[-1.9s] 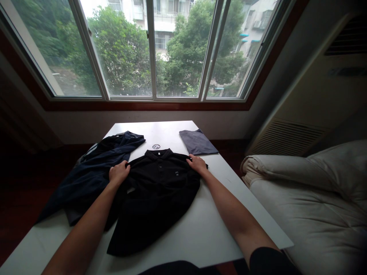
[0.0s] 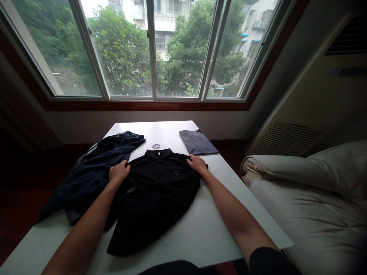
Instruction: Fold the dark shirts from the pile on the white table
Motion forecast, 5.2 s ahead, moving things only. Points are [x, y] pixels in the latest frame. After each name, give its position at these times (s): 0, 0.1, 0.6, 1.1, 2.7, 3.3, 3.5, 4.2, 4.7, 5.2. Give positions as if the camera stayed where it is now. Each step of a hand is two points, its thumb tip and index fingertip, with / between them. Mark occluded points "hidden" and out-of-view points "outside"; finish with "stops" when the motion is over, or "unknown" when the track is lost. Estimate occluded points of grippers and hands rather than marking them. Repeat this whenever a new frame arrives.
black polo shirt: [157, 194] [157, 194] [157, 194] [157, 194] [162, 137] [163, 182] [163, 188] [162, 189] [160, 186] [162, 182]
left hand: [130, 165]/[128, 165] [130, 165]/[128, 165] [130, 165]/[128, 164] [130, 165]/[128, 165] outside unknown
right hand: [187, 160]/[189, 158] [187, 160]/[189, 158] [187, 160]/[189, 158] [187, 160]/[189, 158] [295, 44]/[282, 52] unknown

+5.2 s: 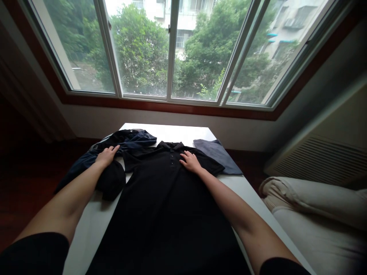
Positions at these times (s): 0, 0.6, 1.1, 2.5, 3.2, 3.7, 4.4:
black polo shirt: [169, 205] [168, 203] [168, 203] [166, 218] [169, 222] [169, 224] [169, 206]
left hand: [112, 156]/[120, 146] [133, 154]/[131, 152] [127, 150]/[126, 150] [123, 273]/[137, 236] outside/[153, 265] outside [155, 155]/[156, 151]
right hand: [180, 161]/[180, 155] [212, 163]/[215, 162] [215, 159]/[217, 159] [197, 240]/[190, 216] outside/[190, 237] outside [178, 160]/[178, 154]

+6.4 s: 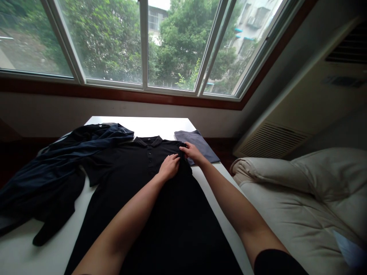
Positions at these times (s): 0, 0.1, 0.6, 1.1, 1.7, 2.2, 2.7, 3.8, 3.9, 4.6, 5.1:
left hand: [179, 163]/[181, 157] [170, 155]/[174, 153] [171, 160]/[171, 156] [168, 159]/[166, 152] [167, 158]/[165, 152] [165, 158]/[166, 152] [168, 159]/[166, 153] [172, 162]/[172, 158] stops
right hand: [179, 148]/[182, 148] [175, 150]/[178, 151] [176, 149]/[173, 149] [170, 154]/[170, 147] [168, 151]/[170, 144] [170, 165]/[171, 156] [172, 166]/[171, 159] [180, 160]/[183, 165] [181, 159]/[185, 164] [179, 161]/[183, 167] [177, 161]/[181, 168]

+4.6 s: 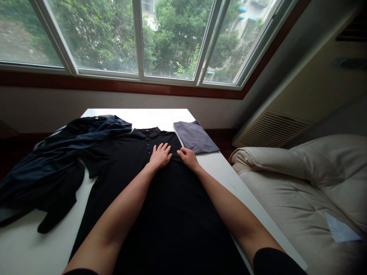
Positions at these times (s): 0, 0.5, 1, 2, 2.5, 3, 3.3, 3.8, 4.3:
left hand: [172, 154]/[171, 147] [172, 154]/[172, 147] [172, 154]/[172, 147] [161, 150]/[157, 143] [158, 150]/[152, 141] [155, 148]/[149, 140] [150, 148]/[150, 144] [149, 149]/[149, 145] [142, 149]/[148, 149]
right hand: [178, 151]/[182, 157] [176, 151]/[180, 158] [176, 151]/[179, 158] [177, 154]/[175, 154] stops

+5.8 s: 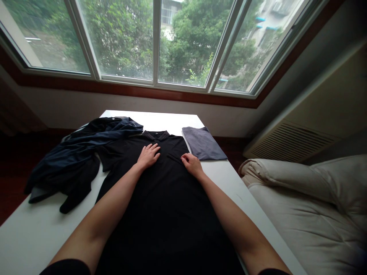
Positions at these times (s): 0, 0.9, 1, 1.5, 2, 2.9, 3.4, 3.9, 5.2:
black polo shirt: [161, 200] [162, 199] [163, 199] [162, 199] [161, 198] [158, 200] [155, 203] [150, 203] [155, 212]
left hand: [160, 154]/[161, 148] [163, 149]/[160, 143] [163, 149]/[160, 142] [163, 147]/[160, 143] [160, 146]/[160, 144] [138, 145]/[137, 140] [109, 155]/[101, 147] [106, 152]/[95, 143] [140, 155]/[132, 147]
right hand: [183, 159]/[181, 160] [183, 159]/[182, 160] [183, 159]/[182, 160] [183, 159]/[182, 160] [183, 159]/[182, 160] [183, 159]/[182, 160] [166, 161]/[166, 160] [119, 161]/[121, 151] [170, 162]/[172, 153]

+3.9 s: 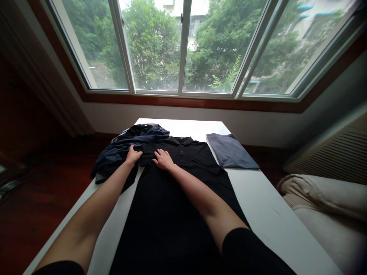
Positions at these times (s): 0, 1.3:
black polo shirt: [178, 202] [182, 211]
left hand: [143, 153]/[135, 145] [170, 158]/[162, 150]
right hand: [153, 161]/[154, 153] [196, 166]/[198, 158]

